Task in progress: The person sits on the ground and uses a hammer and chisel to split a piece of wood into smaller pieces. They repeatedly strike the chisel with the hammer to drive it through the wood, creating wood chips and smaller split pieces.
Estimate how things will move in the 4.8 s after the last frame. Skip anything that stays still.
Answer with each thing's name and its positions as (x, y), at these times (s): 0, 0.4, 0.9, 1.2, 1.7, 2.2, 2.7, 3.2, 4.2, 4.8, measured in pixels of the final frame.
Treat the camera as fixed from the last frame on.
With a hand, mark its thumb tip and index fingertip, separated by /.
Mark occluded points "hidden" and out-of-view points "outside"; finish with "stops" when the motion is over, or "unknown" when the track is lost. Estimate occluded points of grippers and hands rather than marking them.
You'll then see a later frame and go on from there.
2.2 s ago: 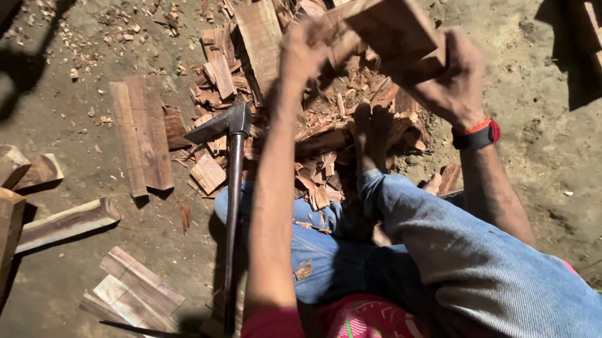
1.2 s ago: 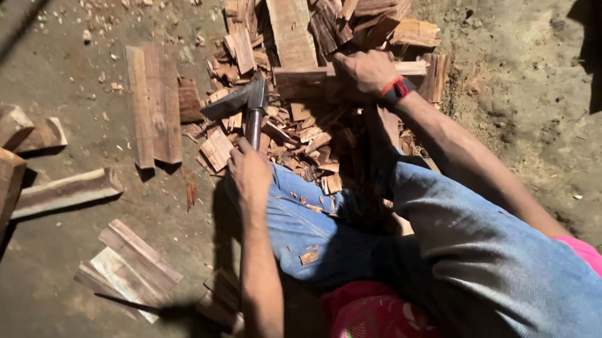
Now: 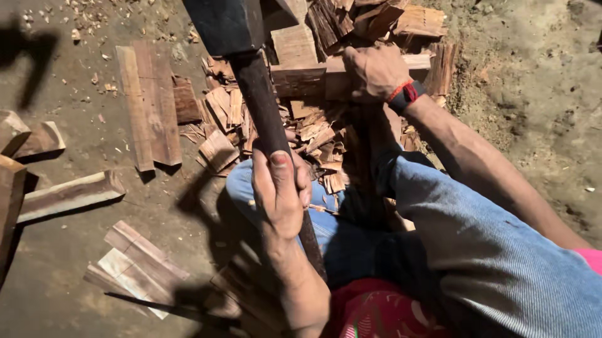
adze with steel head and dark wooden handle: (269, 127) (258, 122) (256, 111) (300, 121) (306, 118) (300, 117) (279, 106) (242, 105) (213, 90) (225, 87)
left hand: (283, 157)/(294, 155) (269, 149)/(282, 140) (265, 142)/(279, 139) (301, 129)/(307, 133) (307, 128)/(312, 130) (310, 129)/(314, 131) (295, 135)/(305, 137) (276, 152)/(288, 137) (254, 168)/(272, 148) (265, 155)/(283, 143)
right hand: (354, 74)/(351, 51) (360, 70)/(352, 54) (353, 76)/(349, 49) (351, 86)/(353, 53) (354, 73)/(352, 53) (354, 70)/(351, 54) (357, 74)/(351, 52) (355, 75)/(354, 55) (357, 62)/(355, 51) (352, 78)/(352, 53)

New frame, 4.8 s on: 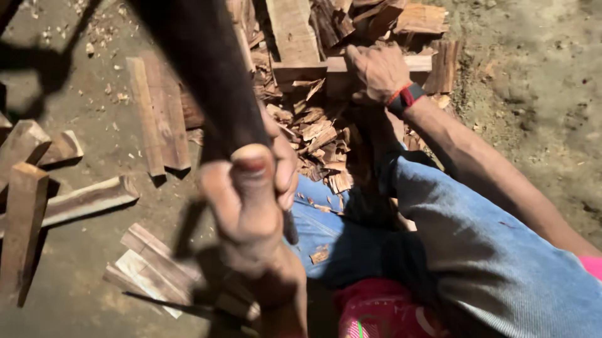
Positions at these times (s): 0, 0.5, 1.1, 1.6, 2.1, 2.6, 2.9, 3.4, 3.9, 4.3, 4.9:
adze with steel head and dark wooden handle: (224, 99) (231, 102) (295, 143) (297, 146) (271, 120) (281, 131) (290, 121) (284, 116) (266, 116) (286, 107) (277, 107)
left hand: (264, 162)/(283, 149) (255, 159)/(274, 146) (297, 153)/(303, 163) (301, 160)/(308, 162) (278, 151)/(291, 156) (287, 152)/(299, 157) (301, 144)/(309, 147) (300, 147)/(304, 156) (284, 152)/(295, 154) (295, 151)/(303, 155) (287, 153)/(297, 154)
right hand: (357, 77)/(356, 53) (362, 59)/(357, 51) (352, 84)/(343, 31) (345, 21)/(364, 13) (364, 83)/(371, 53) (367, 75)/(370, 50) (367, 84)/(373, 49) (363, 92)/(368, 48) (377, 65)/(371, 49) (364, 80)/(373, 54) (365, 82)/(373, 54)

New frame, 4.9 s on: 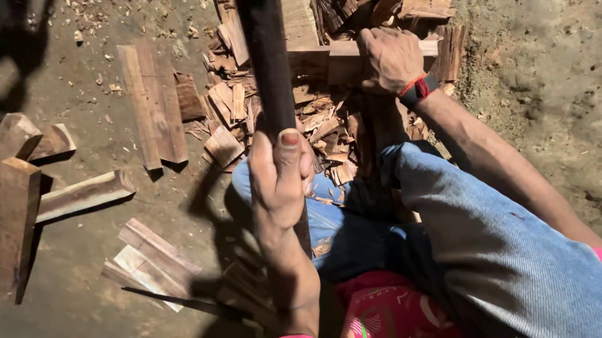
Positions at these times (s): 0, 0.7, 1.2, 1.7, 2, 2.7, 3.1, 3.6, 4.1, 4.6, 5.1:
adze with steel head and dark wooden handle: (277, 96) (307, 117) (286, 112) (290, 141) (287, 143) (283, 123) (298, 108) (297, 122) (289, 112) (262, 103) (203, 102)
notched wooden block: (354, 62) (355, 61) (356, 62) (353, 57) (352, 56) (370, 53) stops
left hand: (289, 144)/(298, 145) (312, 135)/(317, 146) (298, 133)/(311, 140) (298, 153)/(305, 162) (291, 157)/(300, 155) (290, 140)/(295, 140) (304, 124)/(307, 125) (309, 130)/(308, 135) (309, 138)/(309, 136) (292, 157)/(299, 147) (282, 158)/(283, 144)
right hand: (365, 70)/(373, 41) (366, 71)/(371, 38) (363, 77)/(369, 35) (347, 71)/(350, 17) (354, 49)/(342, 15) (362, 62)/(352, 32) (360, 46)/(348, 32) (364, 63)/(348, 32) (355, 76)/(352, 35) (352, 74)/(351, 33) (357, 56)/(349, 33)

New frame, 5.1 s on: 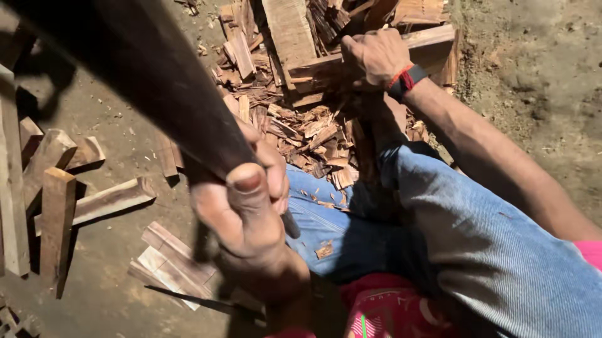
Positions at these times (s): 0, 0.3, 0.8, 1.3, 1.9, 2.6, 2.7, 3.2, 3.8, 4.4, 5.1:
adze with steel head and dark wooden handle: (193, 117) (302, 116) (301, 124) (299, 120) (304, 127) (283, 127) (256, 115) (287, 133) (285, 126) (270, 116) (273, 115)
left hand: (263, 165)/(270, 152) (311, 133)/(311, 138) (306, 132)/(308, 138) (309, 129)/(309, 140) (309, 128)/(308, 138) (289, 143)/(288, 136) (269, 150)/(275, 146) (293, 147)/(301, 151) (293, 143)/(299, 138) (284, 143)/(292, 148) (293, 140)/(296, 139)
right hand: (359, 62)/(350, 41) (353, 67)/(350, 41) (359, 58)/(351, 43) (356, 64)/(351, 44) (359, 72)/(353, 44) (355, 75)/(352, 42) (361, 65)/(352, 40) (360, 51)/(356, 40) (351, 75)/(357, 45) (354, 83)/(359, 45) (354, 72)/(358, 46)

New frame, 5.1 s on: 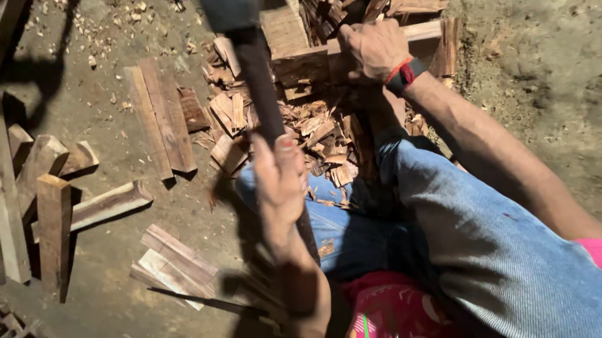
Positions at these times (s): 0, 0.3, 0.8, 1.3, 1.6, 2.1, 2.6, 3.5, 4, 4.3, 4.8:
adze with steel head and dark wooden handle: (268, 113) (293, 133) (275, 140) (283, 126) (298, 115) (287, 107) (274, 107) (250, 101) (263, 98) (291, 112) (269, 110)
left hand: (289, 139)/(293, 136) (301, 145)/(307, 150) (284, 153)/(292, 157) (289, 143)/(291, 140) (305, 132)/(304, 131) (297, 130)/(300, 132) (291, 136)/(289, 130) (266, 140)/(271, 138) (275, 131)/(280, 128) (298, 130)/(302, 134) (284, 140)/(290, 138)
right hand: (350, 63)/(353, 36) (343, 64)/(350, 34) (349, 68)/(351, 32) (356, 71)/(355, 35) (351, 72)/(355, 39) (351, 52)/(352, 37) (351, 63)/(356, 39) (352, 76)/(359, 41) (348, 72)/(352, 37) (352, 78)/(349, 32) (355, 79)/(356, 37)

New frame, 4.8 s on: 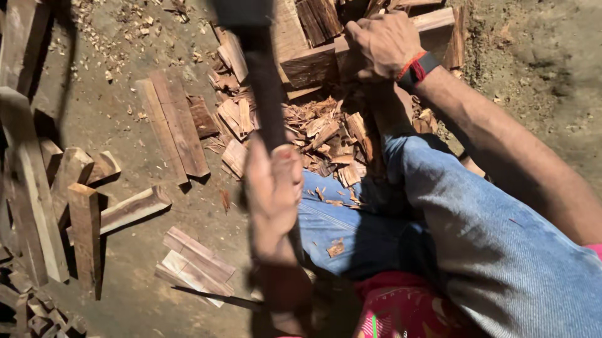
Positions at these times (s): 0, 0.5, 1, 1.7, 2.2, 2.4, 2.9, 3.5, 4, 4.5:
adze with steel head and dark wooden handle: (269, 115) (238, 116) (220, 110) (285, 116) (276, 115) (291, 119) (293, 127) (298, 131) (280, 162) (282, 160)
left hand: (285, 144)/(292, 141) (259, 158)/(272, 145) (248, 159)/(260, 141) (294, 129)/(299, 133) (287, 137)/(296, 138) (300, 132)/(306, 139) (300, 134)/(304, 137) (305, 141)/(305, 141) (290, 171)/(276, 167) (293, 165)/(278, 166)
right hand: (361, 74)/(361, 30) (360, 73)/(359, 29) (361, 73)/(361, 26) (361, 71)/(356, 21) (360, 74)/(358, 26) (362, 46)/(351, 24) (364, 57)/(354, 24) (360, 68)/(357, 24) (369, 62)/(343, 40) (344, 47)/(322, 15)

